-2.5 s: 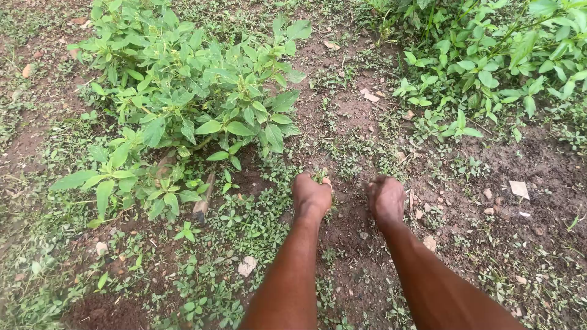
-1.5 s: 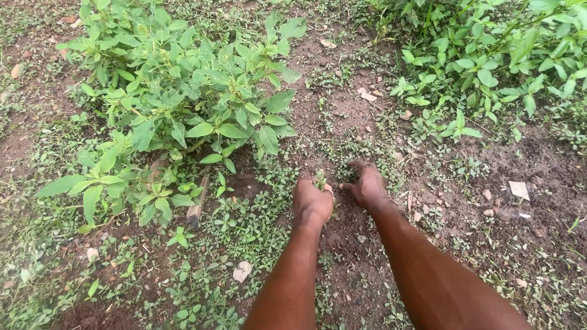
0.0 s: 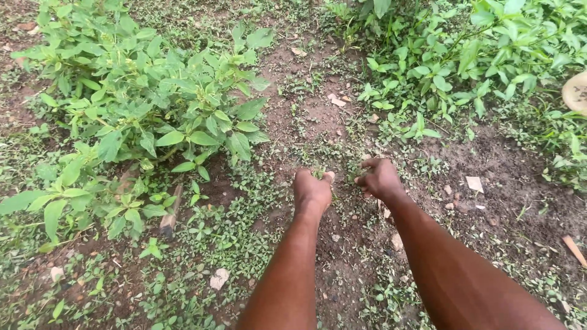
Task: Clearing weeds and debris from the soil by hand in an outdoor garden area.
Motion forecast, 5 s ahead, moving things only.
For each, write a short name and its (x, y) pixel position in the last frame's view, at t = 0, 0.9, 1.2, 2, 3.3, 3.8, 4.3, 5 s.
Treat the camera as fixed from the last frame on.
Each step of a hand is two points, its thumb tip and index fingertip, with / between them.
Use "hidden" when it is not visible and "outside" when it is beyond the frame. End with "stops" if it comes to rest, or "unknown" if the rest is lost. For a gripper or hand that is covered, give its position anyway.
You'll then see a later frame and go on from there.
bunch of small green weeds: (318, 173) (331, 181) (337, 191) (344, 201) (331, 202) (334, 199) (331, 191) (332, 164)
left hand: (327, 178)/(311, 175) (328, 171)/(331, 171) (321, 209)/(331, 202) (329, 216)/(336, 208) (315, 220)/(322, 210) (320, 215)/(326, 207) (319, 207)/(324, 196) (315, 180)/(324, 171)
right hand: (358, 179)/(362, 167) (344, 180)/(336, 158) (366, 199)/(374, 195) (362, 225)/(363, 226) (346, 209)/(335, 216) (337, 211)/(339, 211) (348, 190)/(358, 179) (371, 172)/(375, 168)

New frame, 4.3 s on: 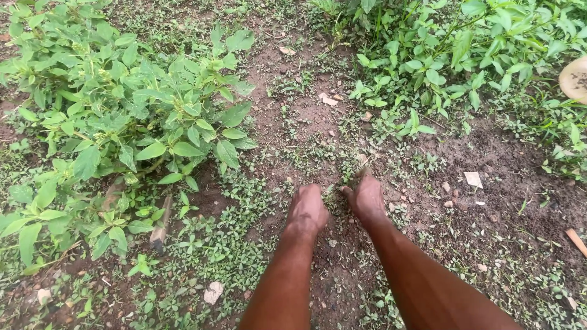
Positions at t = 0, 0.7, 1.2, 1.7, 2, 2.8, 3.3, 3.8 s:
bunch of small green weeds: (327, 192) (327, 165) (333, 173) (335, 178) (334, 180) (334, 181) (330, 180) (336, 179)
left hand: (316, 210)/(321, 198) (311, 183)/(320, 172) (316, 189)/(327, 180) (318, 195)/(326, 189) (319, 197)/(327, 190) (314, 199)/(325, 193) (312, 198)/(322, 190) (319, 197)/(328, 189)
right hand: (345, 190)/(355, 178) (367, 170)/(372, 165) (371, 182)/(367, 186) (375, 188)/(367, 176) (373, 190)/(364, 186) (376, 175)/(374, 175) (375, 178)/(370, 183) (355, 185)/(364, 181)

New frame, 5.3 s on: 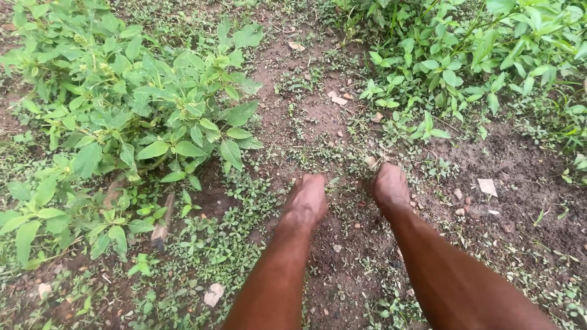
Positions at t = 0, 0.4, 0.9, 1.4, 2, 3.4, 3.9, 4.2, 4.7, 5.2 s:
bunch of small green weeds: (330, 183) (334, 182) (336, 177) (322, 152) (312, 128) (400, 97) (307, 108) (259, 141) (246, 138) (227, 184)
left hand: (310, 200)/(321, 198) (313, 200)/(325, 202) (331, 195)/(330, 178) (305, 140)/(316, 154) (326, 131)/(298, 136) (455, 75)/(423, 126) (366, 94)/(280, 113) (251, 127)/(208, 119) (224, 127)/(226, 105) (238, 192)/(222, 185)
right hand: (388, 175)/(379, 183) (377, 168)/(378, 176) (397, 164)/(391, 167) (322, 139)/(316, 141) (386, 102)/(365, 115) (440, 48)/(403, 83) (353, 53)/(318, 99) (331, 55)/(245, 92) (274, 46)/(231, 92) (266, 226)/(281, 205)

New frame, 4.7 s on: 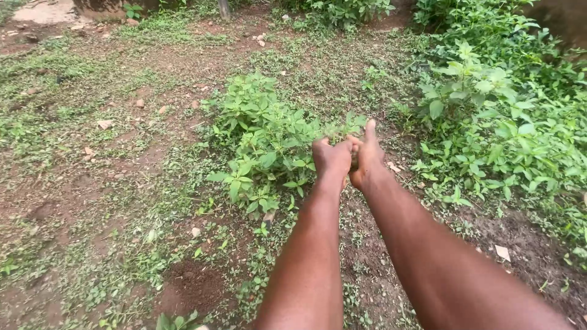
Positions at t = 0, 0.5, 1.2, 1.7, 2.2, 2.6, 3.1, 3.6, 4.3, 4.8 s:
bunch of small green weeds: (352, 156) (317, 188) (320, 203) (316, 205) (316, 226) (311, 223) (312, 224) (314, 223) (320, 222) (323, 222)
left hand: (351, 145)/(347, 138) (324, 193)/(313, 188) (332, 209)/(325, 205) (323, 209)/(306, 204) (309, 246)/(313, 241) (307, 239)/(308, 234) (304, 240)/(307, 233) (308, 239)/(310, 231) (315, 236)/(316, 230) (314, 237)/(318, 232)
right hand: (377, 119)/(348, 134) (332, 223)/(342, 215) (335, 249)/(334, 252) (349, 223)/(343, 223) (328, 248)/(326, 247) (320, 245)/(324, 237) (338, 215)/(337, 214) (340, 217)/(335, 216) (345, 214)/(340, 218) (348, 219)/(349, 212)

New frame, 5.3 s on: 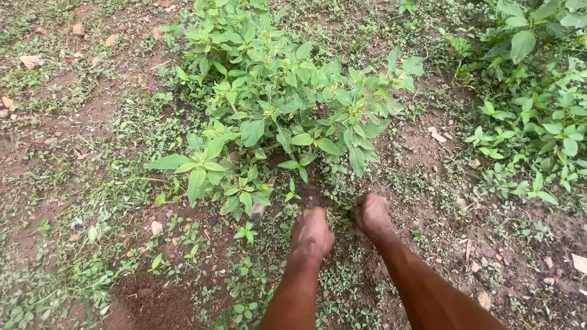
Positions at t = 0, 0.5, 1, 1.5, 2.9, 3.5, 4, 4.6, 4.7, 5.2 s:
bunch of small green weeds: (330, 215) (331, 217) (327, 216) (324, 220) (323, 218) (327, 211) (334, 215) (321, 202) (322, 204) (308, 205)
left hand: (321, 235)/(323, 227) (321, 237)/(326, 229) (317, 238)/(320, 229) (314, 241)/(317, 231) (314, 238)/(317, 228) (317, 204)/(313, 203) (340, 198)/(324, 199) (322, 208)/(298, 199) (324, 210)/(298, 199) (308, 209)/(286, 200)
right hand: (363, 210)/(357, 204) (347, 203)/(338, 202) (360, 203)/(354, 191) (349, 203)/(354, 204) (350, 208)/(344, 208) (345, 213)/(336, 212) (349, 196)/(341, 179) (337, 228)/(337, 218) (340, 230)/(340, 229) (320, 233)/(323, 233)

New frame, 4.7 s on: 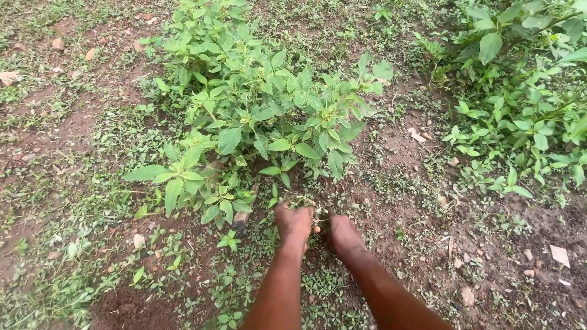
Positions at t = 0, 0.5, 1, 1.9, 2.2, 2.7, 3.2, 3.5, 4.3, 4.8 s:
bunch of small green weeds: (309, 207) (295, 208) (293, 209) (292, 206) (293, 205) (296, 207) (296, 207) (306, 200) (300, 203) (305, 199)
left hand: (311, 212)/(285, 203) (296, 213)/(274, 204) (292, 213)/(271, 206) (296, 213)/(275, 202) (298, 212)/(276, 202) (300, 213)/(276, 202) (302, 216)/(280, 205) (311, 208)/(288, 196) (305, 211)/(284, 200) (310, 207)/(289, 196)
right hand: (328, 232)/(329, 231) (308, 235)/(312, 236) (308, 219)/(313, 209) (331, 206)/(327, 214) (321, 221)/(312, 207) (326, 223)/(329, 225) (352, 200)/(350, 194) (351, 202)/(347, 210) (363, 203)/(358, 203) (337, 202)/(336, 199)

